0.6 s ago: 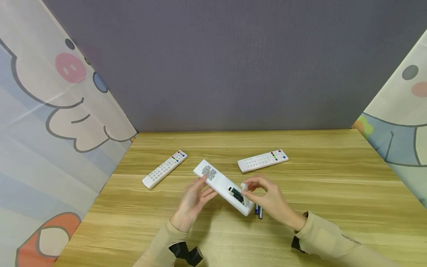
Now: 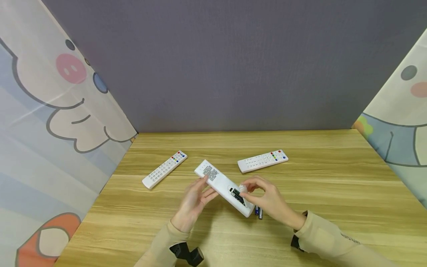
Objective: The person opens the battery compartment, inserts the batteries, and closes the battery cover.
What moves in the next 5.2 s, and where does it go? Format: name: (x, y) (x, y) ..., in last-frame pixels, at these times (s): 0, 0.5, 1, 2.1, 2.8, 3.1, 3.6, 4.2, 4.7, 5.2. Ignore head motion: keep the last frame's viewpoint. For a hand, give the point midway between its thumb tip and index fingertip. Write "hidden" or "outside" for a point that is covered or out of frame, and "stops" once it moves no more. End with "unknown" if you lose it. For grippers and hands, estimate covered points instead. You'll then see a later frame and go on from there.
right hand: (242, 194) (239, 197) (237, 198) (236, 207) (237, 207) (238, 206) (238, 206) (237, 204) (236, 205) (235, 210)

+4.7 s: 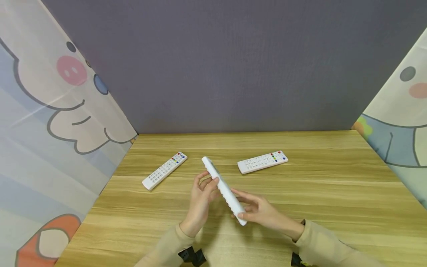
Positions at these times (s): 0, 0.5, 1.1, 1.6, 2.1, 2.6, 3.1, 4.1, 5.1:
white remote control: (223, 190) (220, 191) (202, 182) (194, 175) (188, 174) (188, 174) (189, 173) stops
left hand: (212, 179) (211, 177) (200, 169) (197, 166) (195, 168) (194, 168) (194, 169) (197, 170) (198, 168)
right hand: (236, 206) (235, 211) (252, 202) (267, 193) (271, 191) (274, 191) stops

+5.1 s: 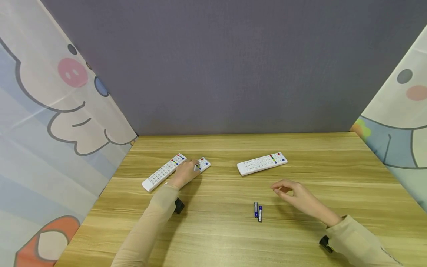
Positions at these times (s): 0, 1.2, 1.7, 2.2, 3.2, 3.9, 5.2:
white remote control: (262, 164) (262, 164) (262, 164) (263, 163) (261, 164) (261, 162) (252, 155)
left hand: (198, 169) (241, 160) (254, 163) (260, 166) (260, 169) (258, 165) (249, 161)

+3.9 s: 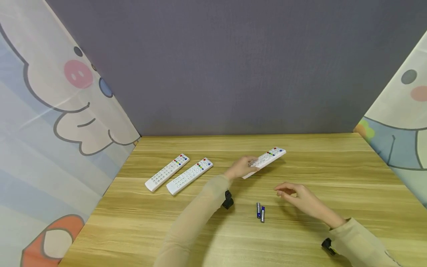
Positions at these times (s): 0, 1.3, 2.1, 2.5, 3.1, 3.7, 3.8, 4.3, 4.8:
white remote control: (264, 162) (254, 155) (244, 154) (240, 156) (240, 160) (240, 162) (240, 162) (238, 166) (238, 170)
left hand: (261, 166) (251, 161) (241, 161) (239, 165) (240, 170) (241, 172) (241, 173) (233, 169) (226, 163)
right hand: (279, 195) (277, 196) (272, 195) (267, 193) (258, 189) (254, 187) (254, 187) (254, 189) (255, 193)

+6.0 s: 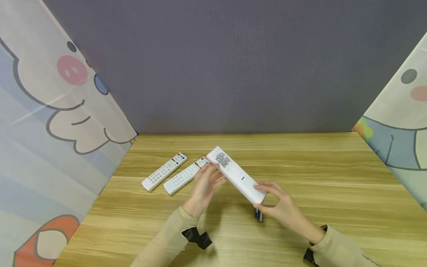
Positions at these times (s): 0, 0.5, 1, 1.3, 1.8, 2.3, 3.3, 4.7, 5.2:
right hand: (256, 202) (254, 202) (254, 204) (252, 202) (249, 198) (245, 196) (243, 199) (249, 191) (252, 189)

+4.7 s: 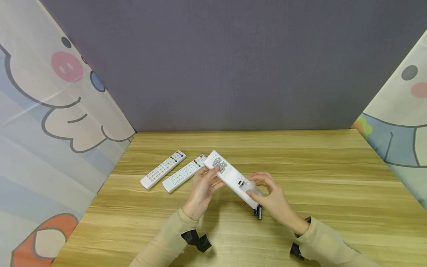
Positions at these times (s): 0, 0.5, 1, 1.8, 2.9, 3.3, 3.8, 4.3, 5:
white remote control: (234, 179) (233, 180) (231, 179) (224, 180) (215, 181) stops
white battery cover: (250, 187) (252, 185) (254, 180) (262, 182) (268, 192) stops
left hand: (217, 169) (217, 169) (215, 169) (206, 171) (197, 173) stops
right hand: (249, 190) (252, 188) (255, 184) (263, 183) (266, 197) (268, 197) (269, 196) (268, 197) (265, 205)

